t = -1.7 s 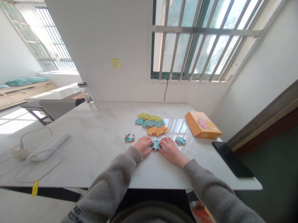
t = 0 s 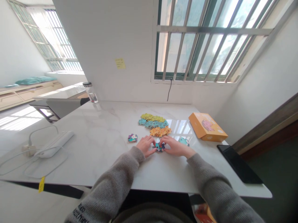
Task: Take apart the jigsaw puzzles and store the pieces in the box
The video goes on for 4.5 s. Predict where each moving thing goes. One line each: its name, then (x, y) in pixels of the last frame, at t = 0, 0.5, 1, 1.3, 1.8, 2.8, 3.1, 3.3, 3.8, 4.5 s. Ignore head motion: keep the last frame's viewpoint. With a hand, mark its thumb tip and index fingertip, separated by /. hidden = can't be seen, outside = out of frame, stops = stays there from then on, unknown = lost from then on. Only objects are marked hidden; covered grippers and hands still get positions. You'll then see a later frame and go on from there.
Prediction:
purple and turquoise puzzle piece: (160, 146) (159, 146) (184, 141) stops
teal puzzle piece with orange stripe: hidden hidden (159, 146) (159, 146) (159, 143) (132, 136) stops
left hand: (155, 149)/(154, 146) (155, 149)/(155, 146) (156, 152)/(157, 146) (156, 151)/(157, 146) (155, 147)/(157, 142) (128, 140)/(128, 135) (127, 141)/(129, 138) (131, 140)/(133, 137) (153, 150)/(154, 146) (155, 150)/(158, 146)
right hand: (165, 149)/(161, 147) (162, 150)/(160, 146) (187, 143)/(185, 140) (181, 141)/(180, 139) (162, 148)/(160, 141) (163, 148)/(159, 141) (160, 151)/(159, 147) (159, 152)/(160, 147) (160, 151)/(159, 145) (162, 144)/(159, 141)

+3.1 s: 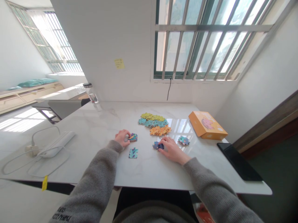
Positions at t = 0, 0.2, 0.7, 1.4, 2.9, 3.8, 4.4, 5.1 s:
dark indigo corner puzzle piece: (158, 146) (159, 146) (159, 145) (158, 146) (132, 152) (132, 150) stops
left hand: (128, 141)/(130, 137) (131, 140)/(133, 136) (153, 149)/(154, 145) (155, 149)/(157, 145) (129, 155)/(130, 152) (151, 152)/(155, 146) (157, 151)/(158, 145) (155, 150)/(158, 144)
right hand: (160, 149)/(159, 146) (159, 150)/(160, 146) (160, 150)/(158, 143) (161, 142)/(159, 140) (164, 146)/(160, 143) (159, 151)/(156, 143) (163, 140)/(163, 134) (162, 142)/(162, 140)

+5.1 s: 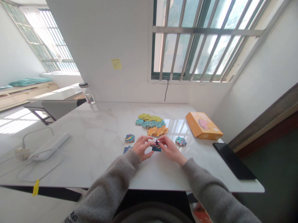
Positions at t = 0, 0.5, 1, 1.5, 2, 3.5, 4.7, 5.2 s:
blue edge puzzle piece with orange streak: (156, 146) (143, 138) (129, 137) stops
blue and green corner puzzle piece: hidden (156, 147) (156, 147) (157, 147) (156, 149) (145, 154) (128, 150) (128, 150)
left hand: (152, 151)/(155, 145) (139, 143)/(142, 136) (126, 141)/(128, 137) (135, 142)/(137, 139) (153, 152)/(155, 147) (139, 157)/(142, 154) (121, 153)/(122, 152) (123, 154)/(123, 153)
right hand: (159, 143)/(159, 141) (161, 143)/(159, 139) (160, 147)/(158, 146) (160, 151)/(157, 145) (160, 146)/(157, 142) (152, 147)/(149, 141) (153, 149)/(150, 143) (155, 149)/(151, 143)

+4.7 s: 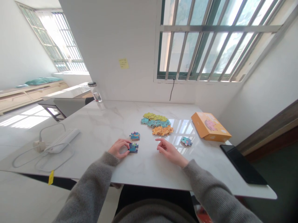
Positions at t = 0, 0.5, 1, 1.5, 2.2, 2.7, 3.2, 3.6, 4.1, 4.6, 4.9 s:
bunch of orange-backed puzzle pieces: (159, 131) (159, 131) (159, 131) (162, 130) (160, 139) (160, 142) (161, 143) (159, 144) (160, 144) stops
blue and purple puzzle piece: hidden hidden hidden hidden hidden hidden (162, 142) (165, 144) (164, 143) (187, 140) (187, 140)
left hand: (127, 150)/(127, 149) (128, 151)/(129, 150) (147, 146)/(149, 143) (165, 136)/(164, 129) (156, 144)/(161, 134) (157, 146)/(159, 136) (158, 148)/(159, 140) (158, 149)/(158, 142) (159, 147)/(158, 140) (161, 146)/(161, 141) (162, 149)/(161, 143)
right hand: (159, 148)/(155, 142) (160, 147)/(156, 141) (171, 136)/(168, 132) (177, 134)/(176, 128) (164, 142)/(162, 134) (163, 142)/(161, 137) (163, 148)/(161, 137) (163, 150)/(161, 141) (164, 148)/(162, 141) (187, 141)/(186, 139) (186, 141)/(186, 140)

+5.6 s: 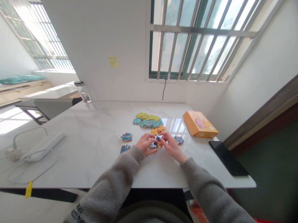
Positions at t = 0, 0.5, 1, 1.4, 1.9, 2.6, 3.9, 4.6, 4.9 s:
orange and navy puzzle piece: (158, 142) (159, 141) (156, 143) (125, 134) stops
teal edge puzzle piece: hidden hidden hidden hidden hidden hidden (153, 139) (152, 139) (136, 130)
left hand: (156, 150)/(157, 143) (156, 147)/(156, 144) (153, 147)/(155, 144) (124, 137)/(123, 135) (125, 139)/(124, 138) (128, 136)/(129, 136) (151, 139)/(150, 137) (148, 142)/(150, 138) (132, 135)/(133, 132)
right hand: (160, 139)/(159, 136) (161, 139)/(161, 133) (161, 140)/(160, 132) (161, 141)/(159, 134) (163, 140)/(160, 133) (161, 133)/(152, 132) (154, 135)/(153, 129) (154, 137)/(152, 131) (157, 135)/(155, 129)

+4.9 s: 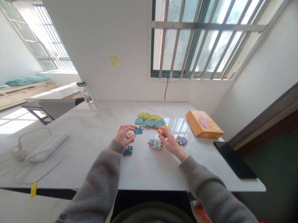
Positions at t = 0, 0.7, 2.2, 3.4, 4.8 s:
teal edge puzzle piece: (138, 130) (129, 137) stops
multicolored blue puzzle piece: hidden hidden (153, 141) (155, 142) (181, 140)
left hand: (135, 135)/(135, 133) (125, 140)/(125, 138) (149, 138)/(150, 137) (151, 145)/(153, 137) (152, 147)/(154, 140)
right hand: (160, 136)/(158, 129) (159, 138)/(156, 132) (156, 140)/(154, 139) (161, 146)/(159, 140) (157, 147)/(155, 143)

